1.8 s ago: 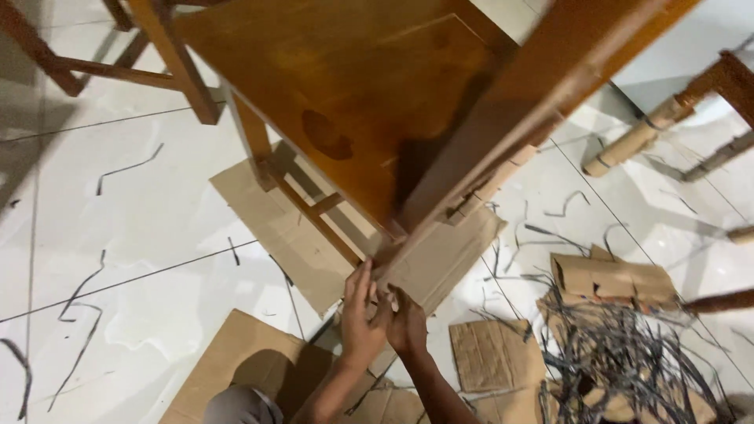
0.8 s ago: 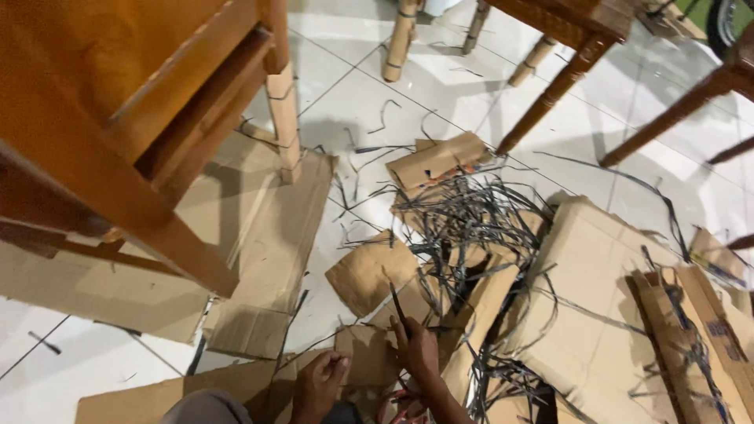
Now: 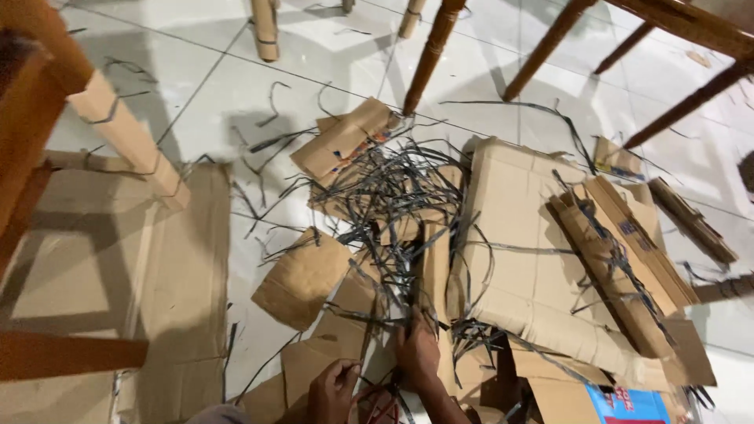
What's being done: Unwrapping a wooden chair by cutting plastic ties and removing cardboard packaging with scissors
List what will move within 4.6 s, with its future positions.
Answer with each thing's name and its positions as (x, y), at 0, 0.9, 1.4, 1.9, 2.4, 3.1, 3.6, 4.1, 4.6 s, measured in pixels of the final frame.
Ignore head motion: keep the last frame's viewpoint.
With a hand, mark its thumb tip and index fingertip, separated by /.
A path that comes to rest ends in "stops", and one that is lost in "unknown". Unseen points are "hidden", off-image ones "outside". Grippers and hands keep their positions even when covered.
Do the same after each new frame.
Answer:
cardboard sleeve with blue patch: (604, 273) (604, 273) (604, 273) (582, 269) (437, 290) (331, 257) (267, 297) (165, 371) (95, 390)
folded cardboard strip with red print: hidden hidden hidden hidden (457, 289) (357, 222) (305, 232) (282, 273) (282, 273)
left hand: (355, 363)/(363, 366) (391, 370)/(396, 371) (449, 392)/(453, 395) (450, 391)/(453, 394) (430, 334)/(430, 353) (336, 330)/(329, 312) (268, 376)/(228, 353) outside (109, 416)/(47, 422)
right hand: (400, 327)/(415, 307) (454, 310)/(454, 309) (637, 357)/(672, 368) (574, 342)/(584, 341) (411, 381)/(418, 381) (349, 302)/(339, 304) (334, 308)/(325, 313) (181, 412)/(168, 391) (117, 403)/(114, 388)

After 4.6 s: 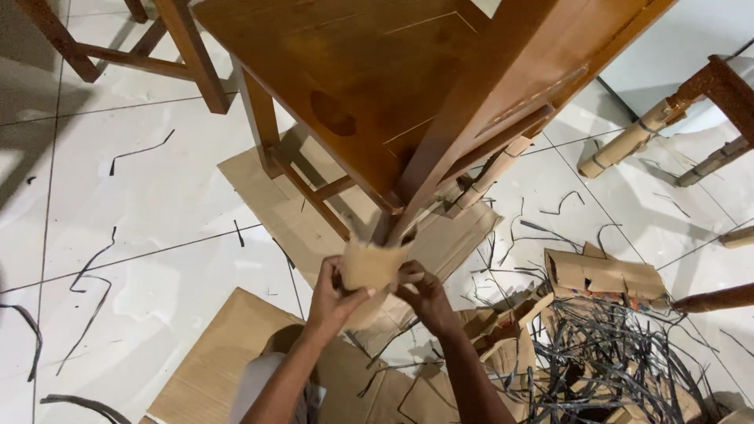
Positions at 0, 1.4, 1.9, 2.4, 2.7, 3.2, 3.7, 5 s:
cardboard sleeve with blue patch: (372, 273) (387, 243) stops
left hand: (376, 296)/(349, 265) (411, 252)/(377, 217) (400, 252)/(399, 226) (403, 252)/(366, 215) (397, 251)/(372, 213) (396, 250)/(397, 229) (396, 243)/(380, 220) (398, 256)/(395, 227)
right hand: (382, 294)/(388, 284) (369, 253)/(404, 226) (369, 245)/(394, 217) (359, 265)/(375, 235) (367, 254)/(377, 224) (371, 259)/(376, 230) (354, 268)/(366, 233) (352, 255)/(374, 228)

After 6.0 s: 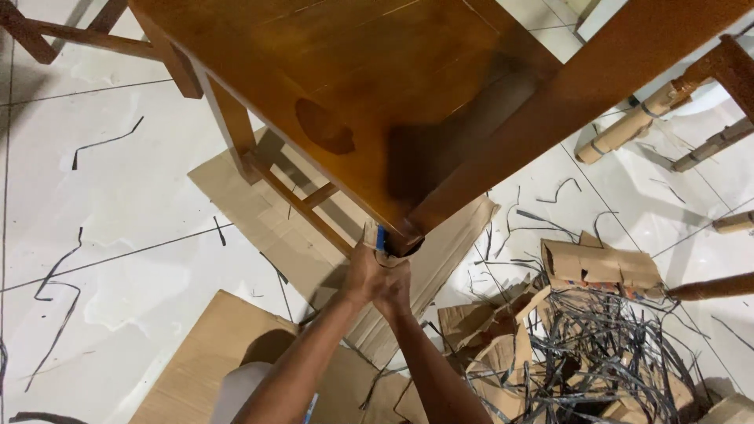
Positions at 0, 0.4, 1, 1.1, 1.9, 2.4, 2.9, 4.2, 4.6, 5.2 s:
cardboard sleeve with blue patch: (386, 254) (393, 264) (395, 264) (396, 263) (394, 269) (400, 270) (383, 266) (390, 271) stops
folded cardboard strip with red print: (504, 320) (504, 320) (504, 320) (504, 320) (504, 320) (504, 320) (504, 320) (504, 320) (495, 326) (477, 316)
left hand: (413, 258)/(394, 217) (411, 266)/(402, 249) (422, 273)/(411, 236) (421, 273)/(411, 234) (418, 268)/(396, 233) (427, 261)/(418, 259) (390, 268)/(386, 250) (352, 302)/(351, 280) (474, 389)/(483, 373) (472, 384)/(479, 366)
right hand: (350, 271)/(375, 230) (370, 289)/(398, 243) (369, 282)/(385, 254) (371, 282)/(385, 256) (368, 277)/(389, 249) (505, 348)/(512, 344) (521, 354)/(521, 343) (503, 355)/(501, 353) (530, 332)/(524, 326) (492, 382)/(502, 373)

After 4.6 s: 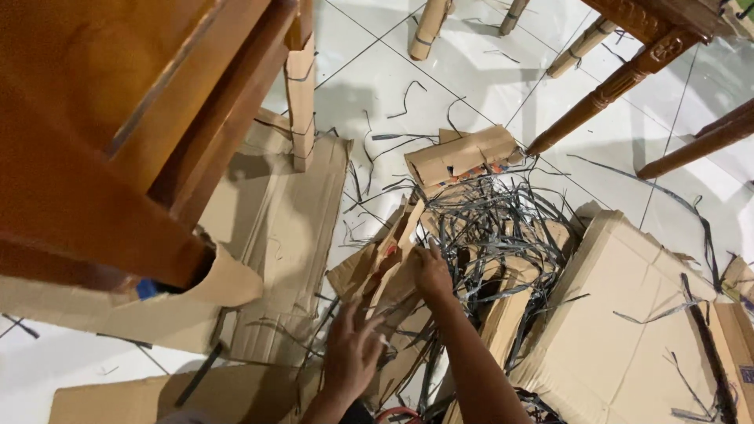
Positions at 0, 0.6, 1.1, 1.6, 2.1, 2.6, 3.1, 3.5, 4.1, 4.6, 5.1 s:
folded cardboard strip with red print: (389, 261) (359, 266) (356, 259) stops
left hand: (378, 336)/(381, 317) (372, 334)/(374, 314) (383, 350)/(379, 345) (374, 373)/(371, 364) (351, 331)/(354, 318) (361, 363)/(371, 364) (381, 390)/(377, 376) (387, 348)/(375, 345) (390, 379)/(386, 351) (398, 382)/(404, 370) (395, 356)/(399, 342)
right hand: (418, 253)/(414, 248) (387, 325)/(390, 313) (421, 317)/(418, 315) (381, 243)/(387, 226) (366, 312)/(365, 321) (413, 320)/(394, 320) (404, 334)/(397, 321) (390, 371)/(381, 358) (478, 324)/(477, 315) (489, 302)/(489, 287) (430, 336)/(423, 333)

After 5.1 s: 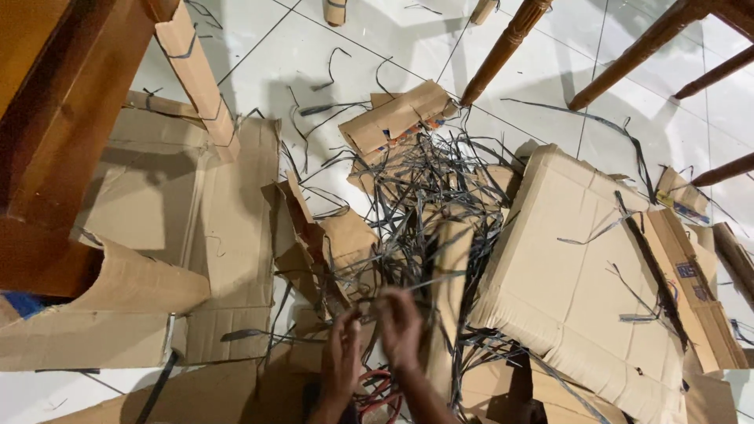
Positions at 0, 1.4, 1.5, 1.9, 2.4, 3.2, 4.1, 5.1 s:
cardboard sleeve with blue patch: (144, 285) (144, 285) (144, 285) (144, 285) (144, 285) (140, 279) (129, 276) (117, 283)
black plastic tie: (406, 289) (363, 329) (301, 357) (288, 357) (211, 344) (114, 316) (94, 286) (76, 309)
left hand: (353, 326)/(358, 313) (313, 352)/(324, 344) (274, 343)/(284, 329) (275, 393)/(288, 385) (209, 343)/(220, 331) (104, 275)/(125, 262) (84, 261)/(125, 229) (43, 313)/(54, 305)
right hand: (382, 299)/(375, 299) (295, 400)/(310, 401) (288, 391)/(279, 375) (277, 287)/(262, 273) (222, 378)/(225, 376) (122, 311)/(116, 253) (89, 323)/(94, 291) (75, 298)/(109, 272)

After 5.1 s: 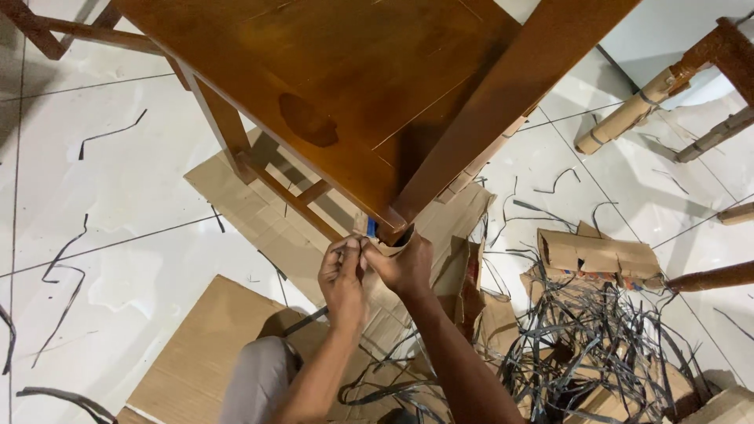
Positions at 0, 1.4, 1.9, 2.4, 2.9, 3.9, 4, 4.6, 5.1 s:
black plastic tie: (360, 247) (377, 269) (372, 273) (370, 275) (371, 276) (376, 262) (376, 261) (371, 266) (368, 268)
left hand: (353, 239)/(360, 238) (378, 276)/(380, 273) (373, 276)/(377, 273) (367, 282)/(373, 281) (369, 276)/(376, 271) (375, 267)/(375, 274) (374, 267)/(374, 274) (368, 269)/(372, 271) (364, 272)/(369, 275)
right hand: (362, 240)/(382, 237) (384, 293)/(376, 284) (372, 309)/(367, 294) (369, 267)/(374, 264) (378, 279)/(380, 279) (381, 267)/(388, 269) (380, 265)/(388, 270) (401, 272)/(394, 273) (375, 265)/(372, 261)

